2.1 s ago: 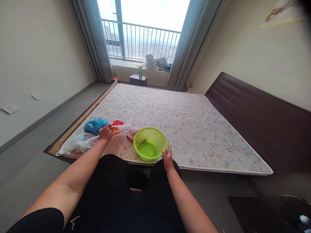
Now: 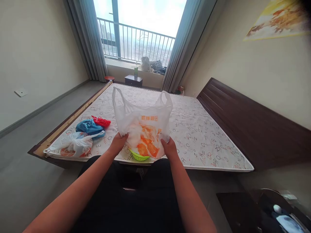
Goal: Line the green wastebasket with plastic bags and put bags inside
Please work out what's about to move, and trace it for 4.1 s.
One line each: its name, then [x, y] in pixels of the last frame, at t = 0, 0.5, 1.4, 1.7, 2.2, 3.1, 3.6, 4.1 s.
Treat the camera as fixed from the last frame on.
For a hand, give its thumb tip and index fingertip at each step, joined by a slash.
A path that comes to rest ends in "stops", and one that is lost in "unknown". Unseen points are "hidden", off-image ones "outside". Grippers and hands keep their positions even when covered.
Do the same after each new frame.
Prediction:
white plastic bag with orange print: [144, 130] [147, 132] [146, 136] [144, 138] [142, 137] [144, 140] [143, 145] [141, 144]
left hand: [130, 134]/[128, 131] [136, 139]/[132, 133] [136, 145]/[135, 143] [133, 149]/[133, 147] [137, 151]/[140, 143] [140, 143]/[141, 145] [132, 156]/[132, 159] [129, 153]/[130, 150]
right hand: [160, 140]/[160, 136] [155, 142]/[160, 135] [160, 140]/[164, 136] [157, 135]/[156, 129] [151, 132]/[148, 127] [152, 153]/[155, 148] [155, 155]/[155, 156] [155, 155]/[154, 154]

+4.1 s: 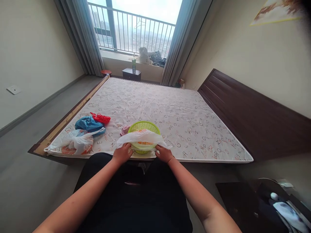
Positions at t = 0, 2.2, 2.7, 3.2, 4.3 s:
green plastic wastebasket: [144, 137] [140, 154] [142, 155] [138, 161] [142, 150]
white plastic bag with orange print: [143, 139] [140, 156] [141, 156] [138, 163] [140, 150]
left hand: [131, 149]/[131, 146] [132, 135]/[135, 134] [136, 137]/[135, 139] [129, 142]/[129, 144] [130, 144]/[129, 142]
right hand: [157, 150]/[155, 149] [150, 135]/[150, 139] [153, 137]/[153, 138] [149, 140]/[151, 143] [135, 146]/[135, 145]

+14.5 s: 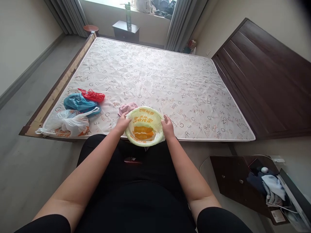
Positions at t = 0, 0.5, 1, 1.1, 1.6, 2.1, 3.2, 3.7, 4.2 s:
green plastic wastebasket: [144, 126] [145, 126] [143, 130] [143, 133] [143, 136] [145, 136] [142, 133] [144, 132] [146, 129]
white plastic bag with orange print: [144, 127] [145, 128] [142, 131] [143, 134] [142, 136] [145, 136] [142, 134] [144, 133] [146, 129]
left hand: [132, 120]/[129, 113] [130, 130]/[131, 118] [125, 126]/[128, 124] [125, 126]/[128, 124] [124, 122]/[123, 118] [132, 126]/[131, 123] [141, 140]/[145, 134] [160, 148]/[157, 148] [142, 149]/[144, 149]
right hand: [161, 121]/[164, 115] [159, 129]/[164, 120] [156, 125]/[161, 115] [152, 121]/[153, 111] [156, 121]/[155, 121] [159, 118]/[159, 121] [159, 130]/[158, 118] [161, 128]/[160, 118] [145, 148]/[146, 146]

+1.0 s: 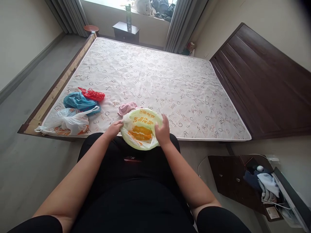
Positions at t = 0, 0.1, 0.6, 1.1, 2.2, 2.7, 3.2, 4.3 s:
green plastic wastebasket: [142, 129] [143, 132] [142, 134] [145, 135] [141, 132] [144, 131] [145, 128] [146, 126]
left hand: [124, 124]/[128, 123] [125, 125]/[128, 123] [124, 121]/[123, 117] [131, 125]/[131, 122] [140, 139]/[144, 133] [159, 146]/[156, 147] [142, 147]/[144, 148] [142, 148]/[144, 145]
right hand: [155, 124]/[160, 114] [152, 120]/[153, 110] [156, 120]/[154, 120] [158, 117]/[158, 120] [159, 128]/[157, 117] [161, 127]/[159, 117] [145, 146]/[146, 145] [149, 145]/[148, 146]

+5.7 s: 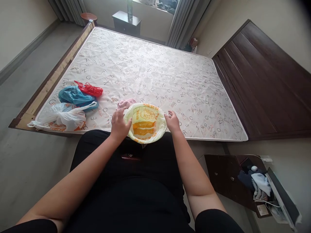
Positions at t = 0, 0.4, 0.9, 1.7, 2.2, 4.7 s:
green plastic wastebasket: [145, 123] [143, 125] [148, 129] [146, 130] [146, 125] [147, 128]
white plastic bag with orange print: [144, 124] [143, 126] [150, 129] stops
left hand: [131, 119]/[126, 108] [129, 124]/[129, 114] [133, 130]/[132, 119] [133, 130]/[134, 120] [132, 127]/[132, 118] [130, 124]/[131, 119]
right hand: [165, 115]/[168, 111] [155, 117]/[153, 109] [137, 131]/[140, 123] [140, 135]/[140, 127] [149, 122]/[149, 121] [147, 144]/[149, 144]

